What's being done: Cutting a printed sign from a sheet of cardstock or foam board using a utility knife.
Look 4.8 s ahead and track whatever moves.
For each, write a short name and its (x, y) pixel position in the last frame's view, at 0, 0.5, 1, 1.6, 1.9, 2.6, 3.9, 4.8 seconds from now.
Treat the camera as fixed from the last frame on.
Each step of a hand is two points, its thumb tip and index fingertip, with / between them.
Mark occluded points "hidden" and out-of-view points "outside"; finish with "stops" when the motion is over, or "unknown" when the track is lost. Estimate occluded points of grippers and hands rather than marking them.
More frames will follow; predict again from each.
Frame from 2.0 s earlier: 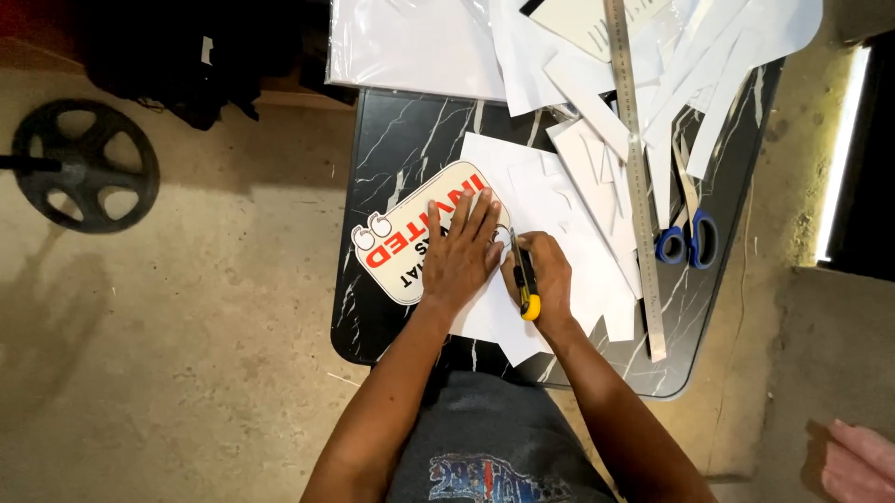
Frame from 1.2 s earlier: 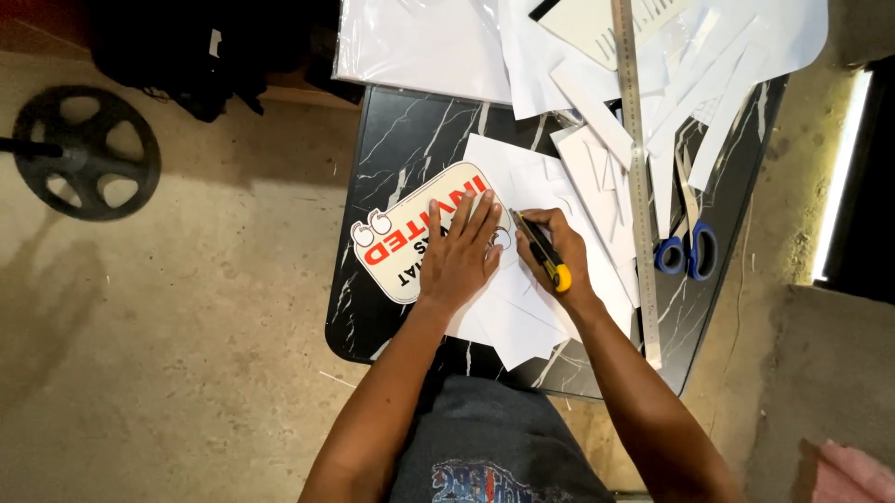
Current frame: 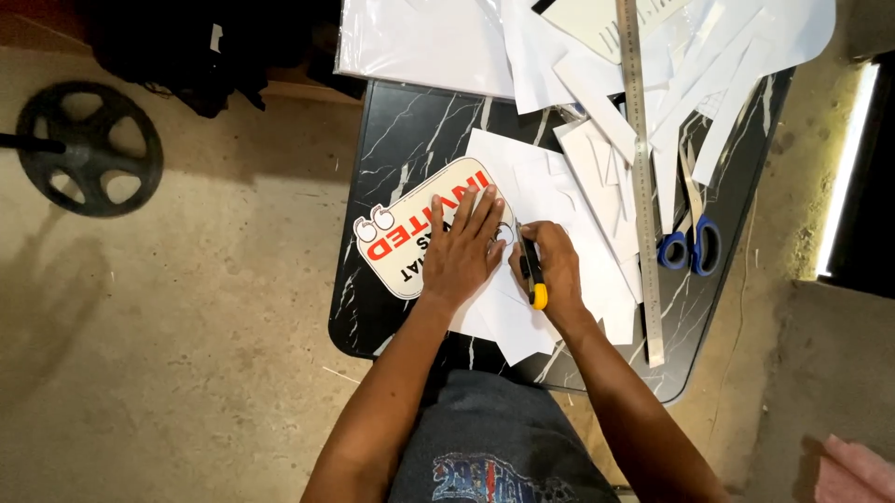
yellow and black utility knife: (531, 270) (529, 272) (530, 270) (566, 271) (554, 274) (547, 280) (564, 201) (613, 212)
left hand: (504, 243)/(500, 199) (505, 242)/(501, 198) (504, 242)/(500, 197) (504, 243)/(500, 198) (504, 243)/(500, 198) (502, 242)/(500, 197) (516, 221)/(522, 173) (509, 231)/(512, 175)
right hand: (516, 247)/(527, 233) (512, 247)/(526, 236) (513, 250)/(527, 240) (537, 246)/(552, 238) (527, 256)/(539, 238) (522, 257)/(527, 241) (553, 216)/(567, 212) (591, 225)/(587, 228)

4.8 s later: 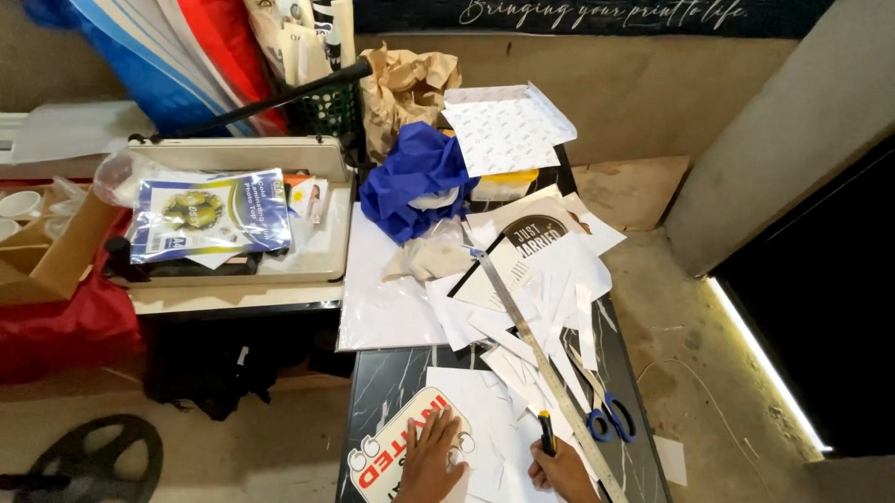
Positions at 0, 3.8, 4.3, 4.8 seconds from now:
printed "Proof that I was invited" sign: (410, 449) hidden hidden (427, 425)

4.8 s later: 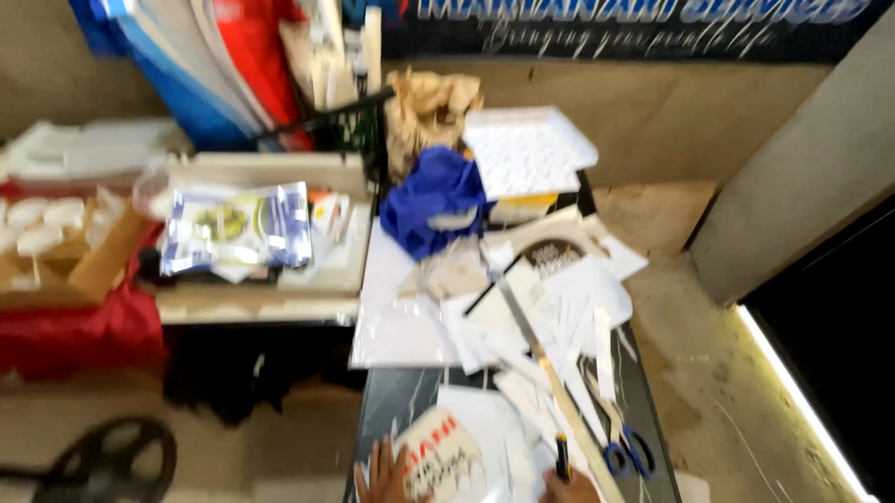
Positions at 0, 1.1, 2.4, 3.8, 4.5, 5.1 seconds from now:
printed "Proof that I was invited" sign: (431, 461) (414, 484) (426, 493) stops
yellow and black utility knife: hidden (557, 469) (524, 490) (512, 490) stops
left hand: (422, 481)/(403, 444) (375, 468)/(376, 469) (393, 471)/(390, 470) (461, 489)/(457, 451) stops

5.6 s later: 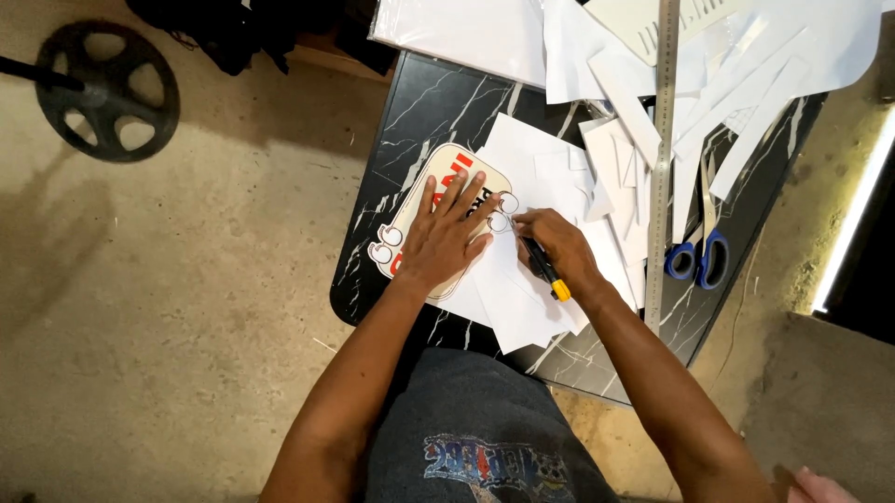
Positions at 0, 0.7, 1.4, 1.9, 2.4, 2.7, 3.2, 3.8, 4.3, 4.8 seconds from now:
yellow and black utility knife: (544, 265) (530, 272) (522, 277) (520, 281) (512, 283) (503, 284) (494, 286) (492, 288) (532, 279) (550, 269)
right hand: (518, 246)/(521, 235) (513, 244)/(520, 234) (512, 245)/(524, 233) (509, 250)/(521, 241) (506, 250)/(519, 243) (502, 252)/(514, 248) (499, 249)/(510, 250) (497, 256)/(506, 259) (523, 244)/(540, 237) (520, 242)/(532, 230)

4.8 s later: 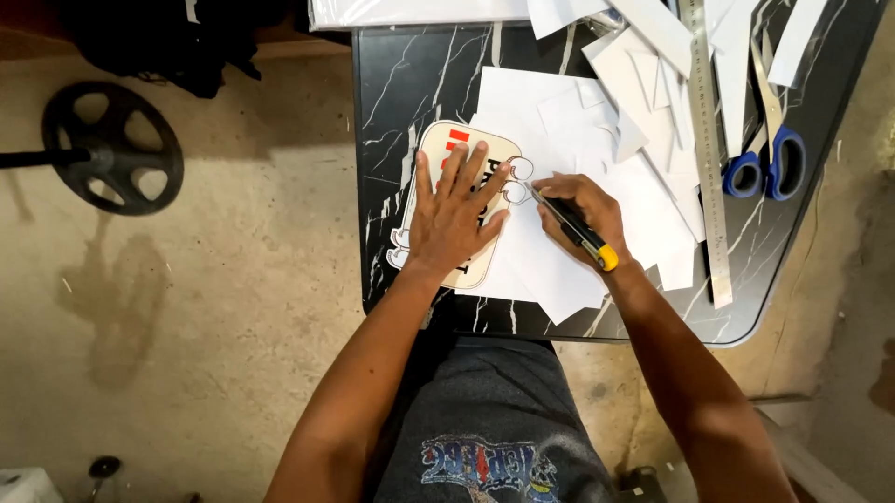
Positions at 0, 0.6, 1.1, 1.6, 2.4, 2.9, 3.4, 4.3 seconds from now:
yellow and black utility knife: (578, 231) (574, 233) (569, 238) (557, 246) (529, 256) (523, 258) (522, 260) (576, 231)
right hand: (538, 208)/(547, 192) (538, 215)/(537, 196) (535, 210)/(541, 204) (530, 215)/(540, 209) (520, 222)/(532, 212) (520, 221)/(530, 219) (519, 224)/(528, 223) (537, 205)/(547, 190)

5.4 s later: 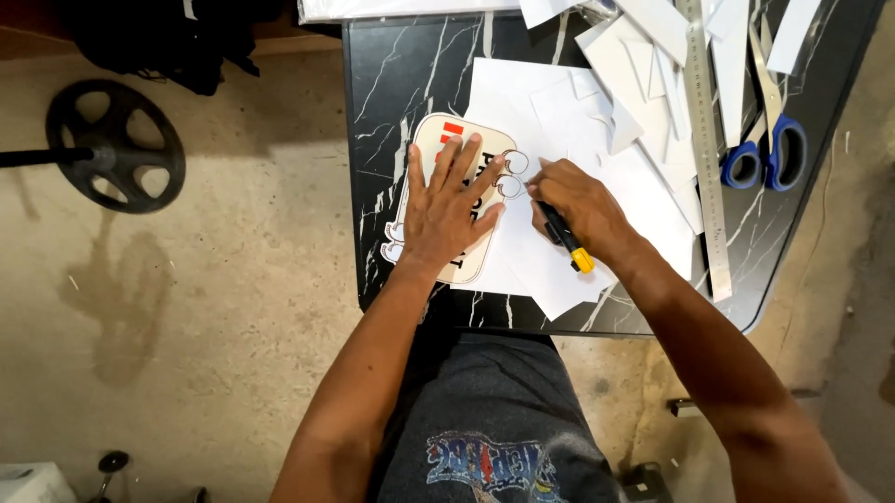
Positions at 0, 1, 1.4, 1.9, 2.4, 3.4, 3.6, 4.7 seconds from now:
printed "Proof that I was invited" sign: (456, 198) (456, 198) (448, 200) (467, 164) (480, 149) (488, 117) stops
yellow and black utility knife: (562, 235) (605, 183) (569, 183) (619, 251) (555, 289) (587, 231) (546, 270) (512, 266)
left hand: (503, 208)/(502, 158) (476, 201)/(457, 148) (423, 187)/(404, 160) (519, 139)/(527, 134) (476, 166)/(492, 135) (461, 203)/(459, 174) (475, 189)/(484, 156) (484, 206)/(502, 153)
right hand: (537, 208)/(537, 198) (584, 193)/(575, 154) (546, 197)/(541, 180) (564, 239)/(570, 242) (520, 263)/(543, 246) (554, 200)/(572, 179) (508, 241)/(522, 222) (497, 228)/(515, 219)

